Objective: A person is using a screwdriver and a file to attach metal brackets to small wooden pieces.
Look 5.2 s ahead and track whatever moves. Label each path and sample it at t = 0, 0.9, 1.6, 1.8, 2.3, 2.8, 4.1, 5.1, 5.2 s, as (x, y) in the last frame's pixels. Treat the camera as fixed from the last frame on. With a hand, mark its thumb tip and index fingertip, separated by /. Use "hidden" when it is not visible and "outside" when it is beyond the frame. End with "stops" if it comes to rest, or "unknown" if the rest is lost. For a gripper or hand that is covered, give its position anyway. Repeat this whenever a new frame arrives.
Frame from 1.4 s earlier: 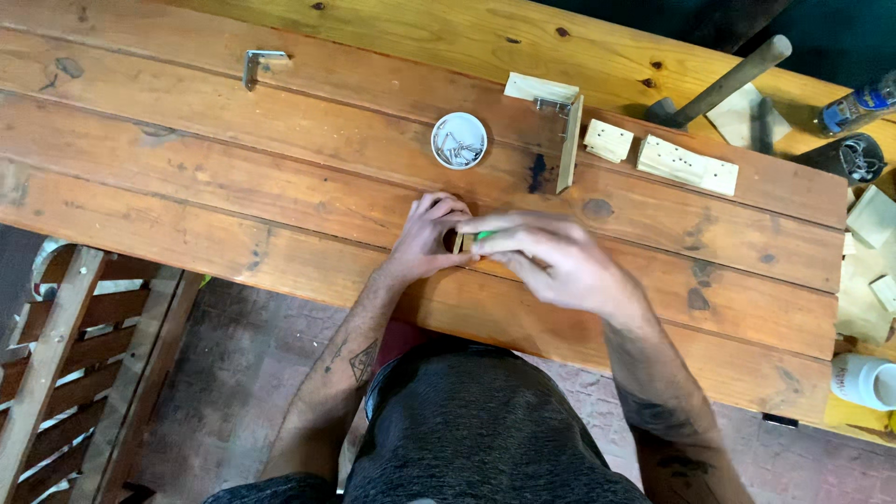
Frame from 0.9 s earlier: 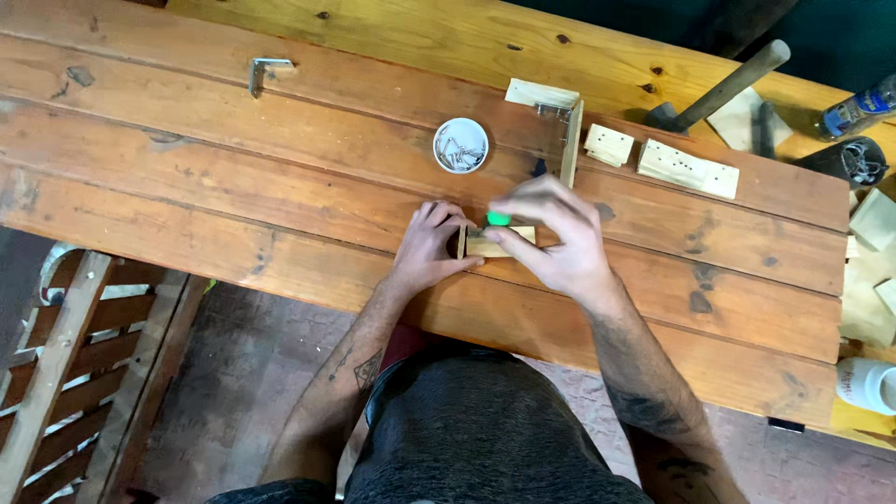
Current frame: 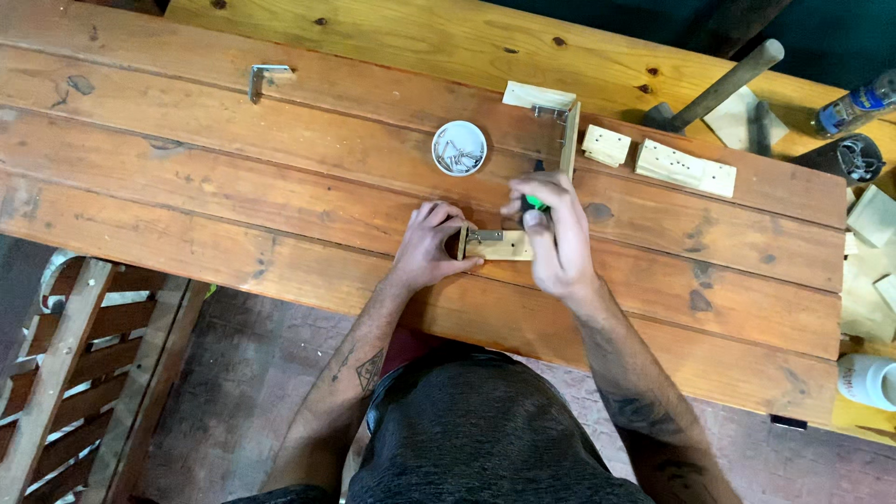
green-capped screwdriver: (529, 210) (556, 204) (579, 235) (591, 270) (734, 279) (770, 277) (585, 259) (551, 219) (553, 217)
rectangular wooden block with holes: (501, 246) (501, 246) (500, 246) (501, 248) (652, 216) (692, 210) (703, 211) stops
small wooden piece with metal bracket: (465, 241) (464, 240) (456, 231) (430, 211) (421, 206) (431, 203) (498, 236) (505, 229) (505, 229)
left hand: (477, 262)/(471, 235) (473, 265)/(465, 235) (477, 262)/(464, 230) (469, 219)/(456, 209) (436, 213)/(437, 196) (442, 214)/(440, 214) (478, 259)/(489, 234) (497, 247)/(493, 238) (497, 246)/(494, 237)
right hand: (532, 211)/(515, 183) (487, 184)/(490, 178) (522, 246)/(515, 220) (514, 270)/(520, 236) (655, 236)/(679, 231) (695, 230)/(709, 196) (507, 261)/(516, 224) (541, 214)/(549, 181) (542, 212)/(551, 182)

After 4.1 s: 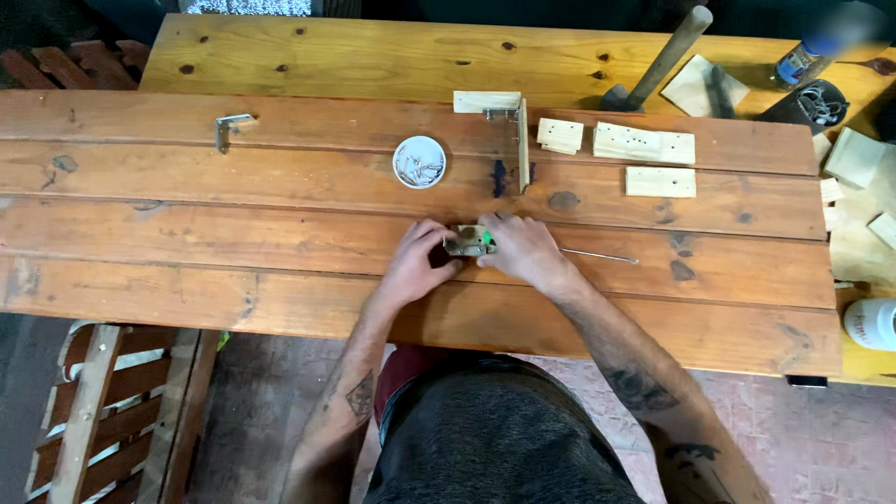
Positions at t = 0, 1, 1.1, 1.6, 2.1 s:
green-capped screwdriver: (557, 249) (495, 214) (497, 213) (495, 217) (480, 217)
left hand: (454, 266)/(459, 240) (469, 252)/(464, 243) stops
right hand: (482, 264)/(485, 226) (485, 212)/(486, 180) (485, 209)/(488, 180) (469, 212)/(492, 194) (464, 218)/(459, 188)

